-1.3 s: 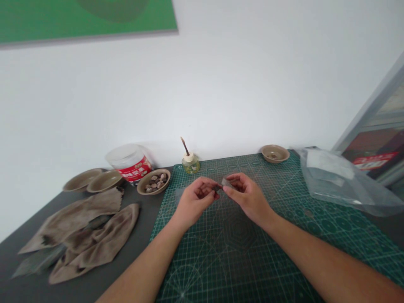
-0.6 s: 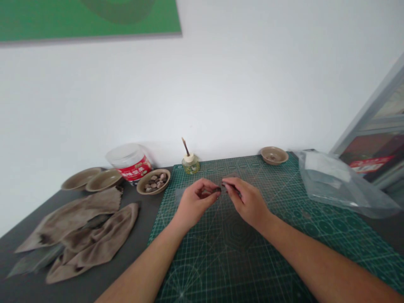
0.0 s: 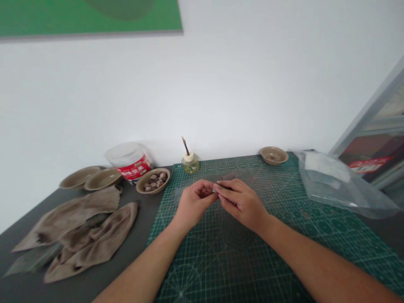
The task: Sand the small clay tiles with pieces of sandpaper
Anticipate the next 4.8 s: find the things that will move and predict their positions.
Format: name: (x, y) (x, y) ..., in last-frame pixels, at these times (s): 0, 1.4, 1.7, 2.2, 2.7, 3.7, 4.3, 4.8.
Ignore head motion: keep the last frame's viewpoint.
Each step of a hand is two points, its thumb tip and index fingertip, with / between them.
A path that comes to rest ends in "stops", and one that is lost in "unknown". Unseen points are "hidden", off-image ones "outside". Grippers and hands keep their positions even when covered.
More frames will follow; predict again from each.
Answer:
small dark clay tile: (213, 191) (213, 196) (215, 193) (216, 193) (215, 192) (215, 188) (212, 184) (209, 182)
left hand: (220, 194)/(216, 190) (221, 199)/(222, 197) (220, 198)/(221, 196) (221, 198)/(222, 197) (218, 194)/(215, 192) (218, 194)/(213, 194) (213, 188)/(209, 186) (211, 187)/(206, 185)
right hand: (224, 197)/(215, 186) (223, 195)/(221, 188) (223, 195)/(221, 188) (225, 195)/(221, 188) (227, 192)/(224, 185) (225, 193)/(225, 187) (221, 195)/(221, 189) (222, 201)/(218, 186)

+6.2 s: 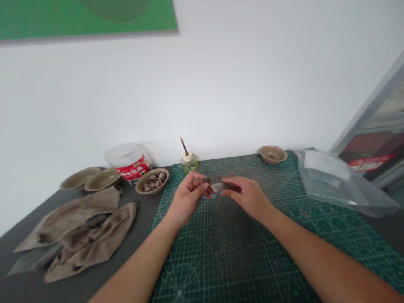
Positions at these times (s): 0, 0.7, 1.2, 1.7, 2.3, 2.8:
small dark clay tile: (207, 181) (207, 184) (208, 188) (217, 198) (215, 234) (215, 239)
worn grey-brown sandpaper piece: (219, 188) (220, 196) (219, 237) (216, 240) (224, 250) (224, 244)
left hand: (210, 185)/(206, 182) (209, 189)/(207, 186) (211, 192)/(208, 190) (217, 204)/(219, 202) (219, 240)/(221, 238) (219, 248)/(222, 236)
right hand: (222, 194)/(220, 182) (220, 202)/(227, 191) (221, 240)/(218, 228) (220, 244)/(219, 231) (227, 242)/(219, 231) (229, 244)/(223, 234)

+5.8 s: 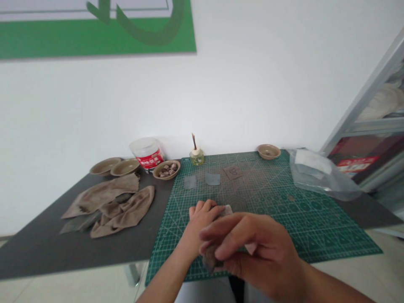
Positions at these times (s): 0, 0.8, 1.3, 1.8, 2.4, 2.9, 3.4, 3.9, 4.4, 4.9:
small dark clay tile: hidden (210, 219) (211, 219) (212, 219) (211, 219) (211, 219) (211, 221) (211, 221) (213, 216) (215, 211)
worn grey-brown sandpaper piece: (226, 210) (221, 216) (220, 216) (221, 216) (221, 216) (220, 216) (222, 216) (221, 216) (222, 218) (223, 210)
left hand: (219, 217)/(226, 210) (212, 224)/(221, 209) (215, 224)/(222, 212) (215, 225)/(221, 213) (215, 224)/(222, 213) (215, 224)/(221, 214) (216, 225)/(221, 214) (216, 225)/(222, 214) (214, 222)/(221, 216) (217, 214)/(223, 207)
right hand: (221, 272)/(219, 264) (228, 222)/(226, 223) (228, 223)/(227, 225) (227, 220)/(228, 224) (225, 220)/(225, 220) (225, 219)/(225, 219) (227, 222)/(227, 223) (227, 218)/(226, 220) (228, 216)/(226, 216) (231, 210)/(229, 209)

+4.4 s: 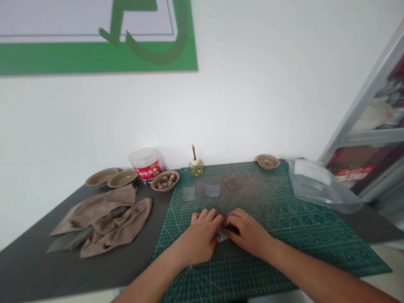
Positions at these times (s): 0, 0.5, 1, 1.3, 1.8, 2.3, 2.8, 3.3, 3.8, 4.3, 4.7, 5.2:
small dark clay tile: (214, 232) (215, 226) (217, 221) (215, 221) (215, 222) (215, 221) (215, 222) (215, 222) (215, 222) (215, 222) (214, 221) (213, 210)
worn grey-brown sandpaper piece: (223, 234) (224, 224) (223, 222) (223, 221) (226, 222) (225, 222) (225, 222) (227, 221) (227, 222) (225, 221) (226, 221) (228, 219)
left hand: (214, 238)/(222, 232) (217, 229)/(224, 221) (220, 229)/(224, 221) (221, 229)/(224, 221) (221, 230)/(225, 220) (221, 230)/(224, 220) (222, 230)/(225, 220) (221, 230)/(225, 220) (221, 231)/(225, 219) (221, 230)/(225, 219) (221, 230)/(225, 219) (219, 211)/(217, 213)
right hand: (229, 231)/(226, 231) (232, 224)/(230, 223) (231, 228)/(231, 229) (231, 228)/(231, 229) (233, 226)/(233, 228) (231, 224)/(231, 225) (234, 226)/(233, 227) (234, 224)/(235, 226) (236, 222)/(236, 224) (233, 225)/(234, 227) (233, 223)/(232, 225) (227, 227)/(225, 209)

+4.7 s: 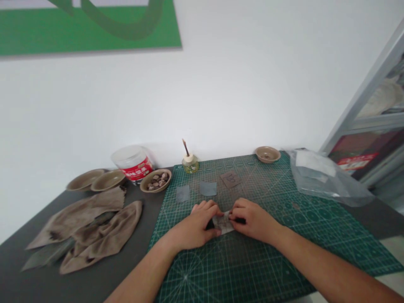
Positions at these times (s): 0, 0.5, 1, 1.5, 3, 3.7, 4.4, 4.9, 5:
small dark clay tile: (211, 224) (208, 212) (196, 201) (196, 202) (202, 211) (200, 209) (199, 209) (203, 198) (207, 194)
worn grey-brown sandpaper piece: (224, 223) (226, 221) (229, 219) (236, 204) (267, 176) stops
left hand: (219, 233)/(222, 220) (215, 213)/(214, 214) (203, 202)/(202, 201) (202, 203)/(200, 202) (207, 214)/(206, 214) (206, 212)/(204, 212) (206, 211)/(204, 211) (212, 200)/(210, 198) (215, 196)/(214, 193)
right hand: (231, 224)/(230, 226) (225, 230)/(222, 211) (229, 225)/(231, 217) (234, 212)/(234, 205) (228, 187)/(228, 179) (229, 188)/(227, 172) (231, 191)/(230, 178) (226, 174)/(221, 174) (226, 177)/(222, 173)

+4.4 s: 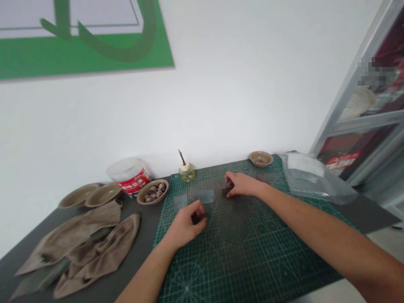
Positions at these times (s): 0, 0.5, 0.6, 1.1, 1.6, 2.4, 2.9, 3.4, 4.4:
small dark clay tile: (198, 217) (201, 207) (205, 202) (213, 193) (209, 196) (214, 195) (215, 195) (215, 193) (211, 194)
left hand: (204, 219)/(203, 220) (210, 208)/(208, 206) (213, 203)/(212, 201) (215, 196)/(217, 191) (215, 196)/(218, 187) (218, 198)/(219, 195) (219, 200)/(220, 197) (217, 198)/(217, 194) (218, 200)/(213, 194)
right hand: (229, 197)/(227, 184) (223, 182)/(218, 182) (222, 185)/(218, 180) (220, 193)/(218, 189) (220, 196)/(221, 181) (221, 192)/(218, 191) (222, 192)/(218, 192) (222, 192)/(219, 191) (223, 190)/(222, 191)

